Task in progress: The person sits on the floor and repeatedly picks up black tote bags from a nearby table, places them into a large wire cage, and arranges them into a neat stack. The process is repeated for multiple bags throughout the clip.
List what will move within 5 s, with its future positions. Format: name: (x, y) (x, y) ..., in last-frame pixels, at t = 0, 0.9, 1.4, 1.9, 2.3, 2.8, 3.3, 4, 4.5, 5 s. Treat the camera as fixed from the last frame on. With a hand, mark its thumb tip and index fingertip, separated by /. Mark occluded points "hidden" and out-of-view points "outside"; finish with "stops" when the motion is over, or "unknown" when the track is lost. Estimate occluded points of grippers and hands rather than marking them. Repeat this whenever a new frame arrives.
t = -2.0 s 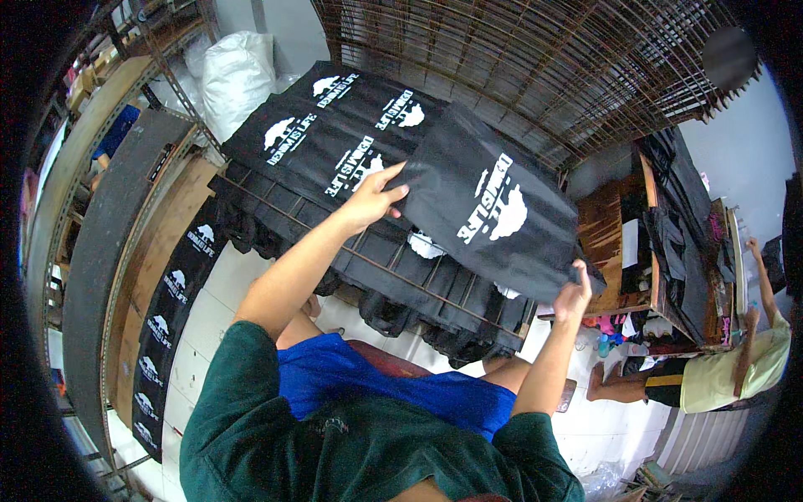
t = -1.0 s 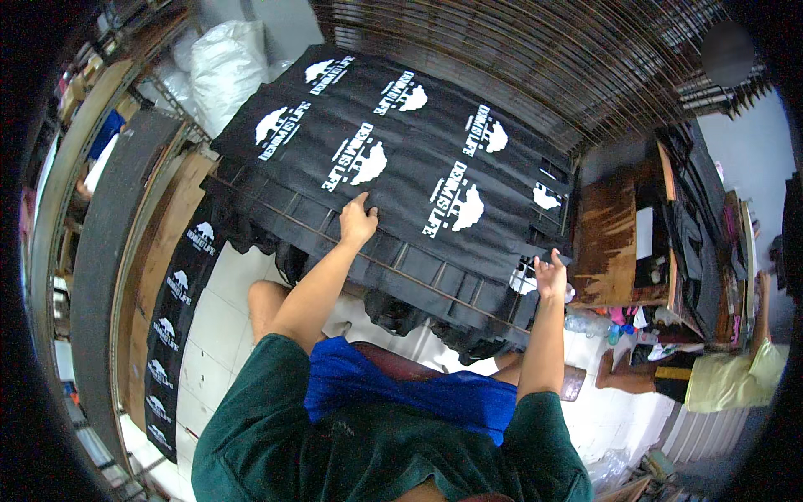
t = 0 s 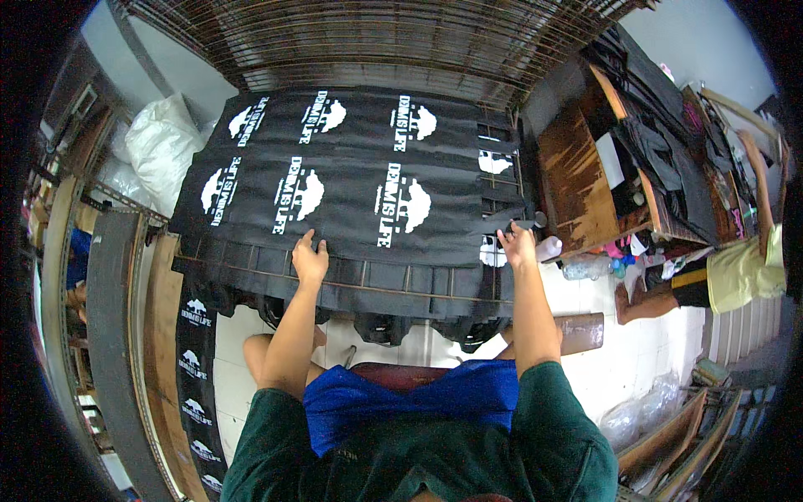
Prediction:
black tote bag with white logo: hidden (694, 178) (685, 179) (717, 295) (548, 254) (516, 142) (492, 152) (493, 151) (485, 152) (485, 152)
left hand: (322, 243)/(311, 231) (365, 322)/(353, 300) (460, 337)/(454, 312) (564, 318)/(606, 356) (358, 309)/(499, 277) (501, 221)/(489, 208) (496, 224)/(462, 207) (483, 244)/(461, 212) (466, 361)/(459, 323) (437, 390)/(428, 363)
right hand: (512, 225)/(516, 222) (721, 239)/(695, 233) (691, 206)/(688, 203) (763, 283)/(767, 247) (627, 212)/(611, 169) (575, 192)/(567, 165) (534, 194)/(534, 178) (531, 194)/(532, 178) (532, 189)/(538, 179) (535, 195)/(534, 183)

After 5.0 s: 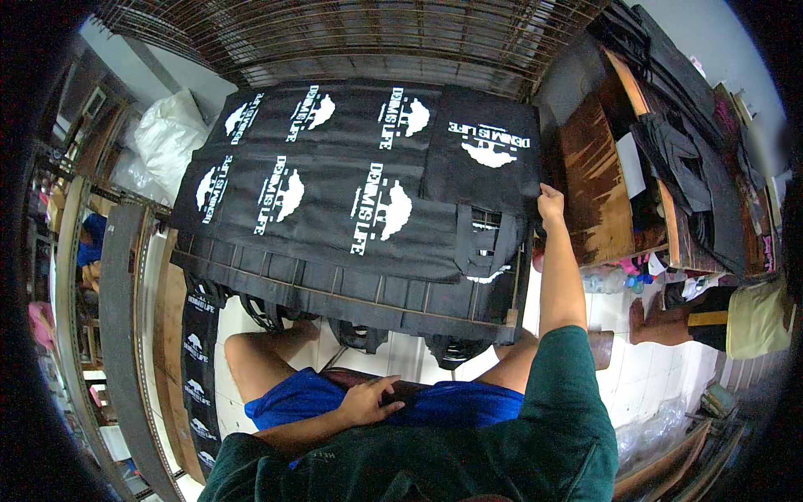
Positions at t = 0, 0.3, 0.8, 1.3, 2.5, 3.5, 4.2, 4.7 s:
black tote bag with white logo: hidden hidden hidden hidden (647, 372) (478, 254) stops
left hand: (402, 406)/(398, 377) (404, 408)/(400, 378) (407, 405)/(397, 396) (404, 395)/(397, 387) (471, 363)/(487, 347) (414, 299)/(406, 273) (412, 299)/(401, 276) (396, 421)/(394, 404)
right hand: (542, 199)/(541, 184) (540, 198)/(537, 181) (607, 255)/(627, 225) (759, 280)/(739, 249) (696, 337)/(684, 131) (537, 263)/(541, 251) (538, 261)/(541, 250) (573, 70)/(589, 41)

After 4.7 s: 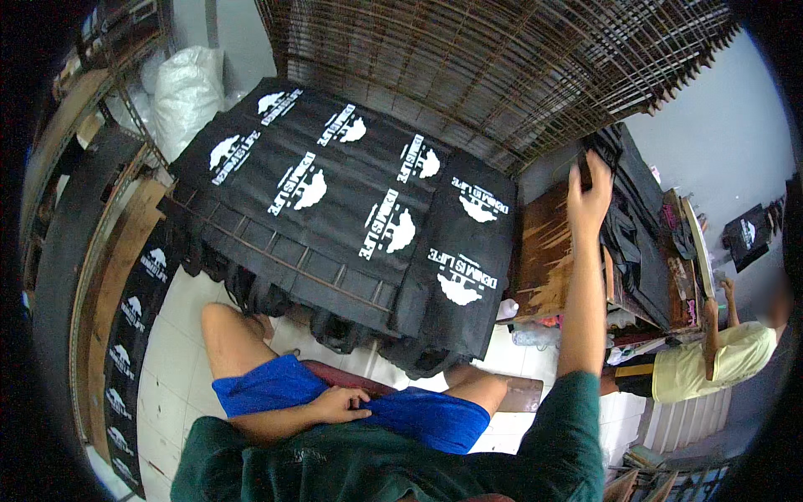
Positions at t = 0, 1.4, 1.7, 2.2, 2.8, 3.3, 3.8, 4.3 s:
rusty wire grid shelf: (470, 82) (342, 197) (346, 202) (355, 203) stops
black tote bag with white logo: hidden hidden hidden hidden hidden hidden (654, 266) (666, 317)
left hand: (371, 416)/(366, 401) (387, 401)/(380, 388) (377, 398)/(371, 387) (375, 396)/(371, 386) (367, 396)/(364, 386) (359, 392)/(357, 386) (370, 393)/(362, 387) (564, 396)/(572, 334)
right hand: (577, 169)/(591, 155) (438, 312)/(443, 305) (413, 322)/(421, 312) (414, 343)/(425, 330) (491, 352)/(501, 344) (686, 309)/(672, 303) (672, 290)/(668, 282) (661, 281)/(685, 288)

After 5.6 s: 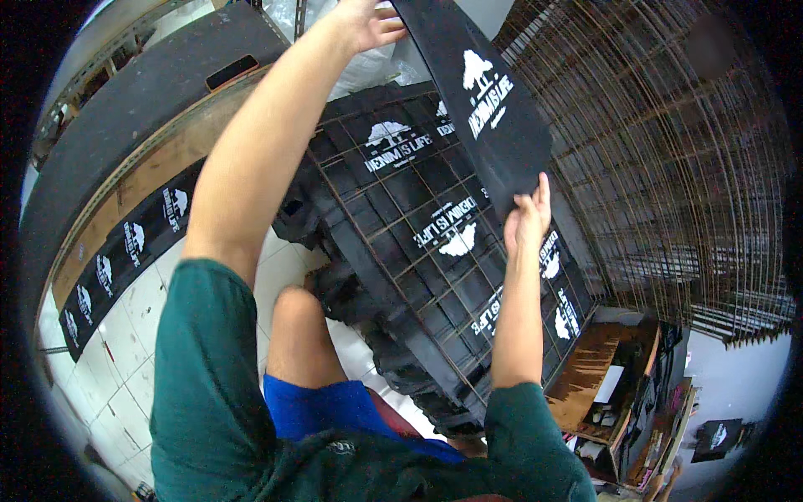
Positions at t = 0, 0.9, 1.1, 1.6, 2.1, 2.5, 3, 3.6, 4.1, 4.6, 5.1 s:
black tote bag with white logo: (486, 98) (458, 117) stops
black tote bag with white logo: hidden hidden hidden hidden hidden hidden hidden hidden (647, 408) (625, 432) (553, 320)
left hand: outside (454, 353)/(462, 337) (456, 353)/(463, 338) (455, 351)/(462, 337) (445, 362)/(458, 343) (432, 392)/(446, 375) (386, 437)/(382, 428) (387, 424)/(376, 418) (505, 478)/(513, 461) (644, 415)/(646, 405) (593, 286)/(599, 257)
right hand: (514, 199)/(541, 171) (478, 165)/(497, 165) (481, 166)/(499, 166) (479, 163)/(490, 164) (512, 235)/(534, 221) (576, 417)/(597, 417) (598, 454)/(610, 455) (640, 481)/(633, 460) (662, 435)/(664, 431) (600, 464)/(610, 444) (536, 424)/(550, 398)

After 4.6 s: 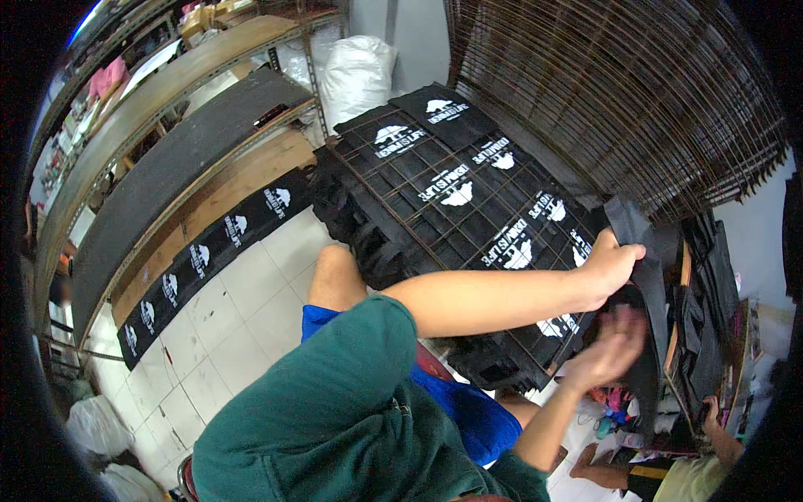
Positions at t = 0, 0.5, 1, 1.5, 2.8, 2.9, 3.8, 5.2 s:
black tote bag with white logo: (642, 295) (508, 188) (433, 88) (396, 140) (396, 133) stops
left hand: (640, 250)/(642, 245) (498, 131)/(502, 118) (371, 56)/(373, 50) (348, 134)/(329, 123) (374, 268)/(373, 253) (384, 292)/(390, 274) (431, 375)/(432, 366) (435, 364)/(424, 364)
right hand: (626, 336)/(632, 316) (540, 305)/(551, 283) (467, 152)/(487, 134) (426, 176)/(440, 165) (455, 242)/(468, 230) (462, 271)/(473, 258) (448, 379)/(451, 363) (440, 371)/(443, 357)

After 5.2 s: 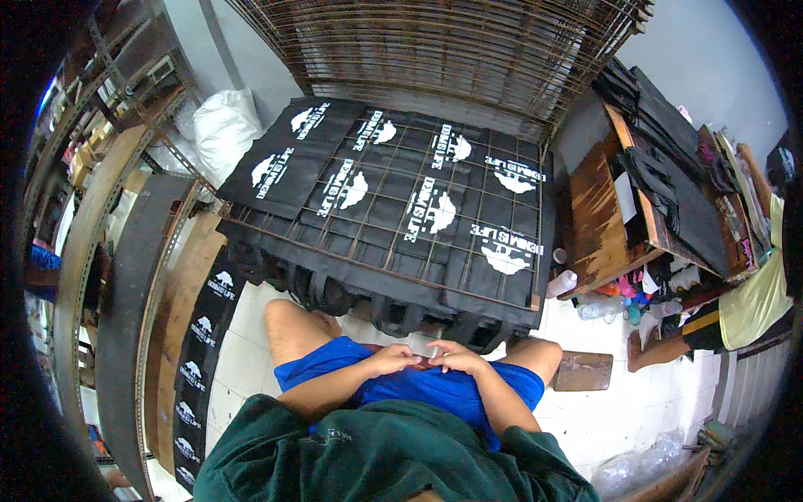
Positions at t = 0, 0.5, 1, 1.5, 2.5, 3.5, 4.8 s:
black tote bag with white logo: hidden hidden hidden hidden (711, 187) (560, 191) (279, 167)
left hand: (420, 359)/(411, 365) (421, 357)/(412, 363) (421, 357)/(412, 363) (416, 357)/(406, 363) (395, 360)/(383, 367) (362, 166)/(451, 150) (203, 81)/(218, 82)
right hand: (429, 363)/(426, 348) (429, 363)/(426, 346) (429, 365)/(426, 348) (466, 358)/(459, 327) (725, 221)/(713, 212) (719, 187)/(666, 90) (424, 215)/(419, 194)

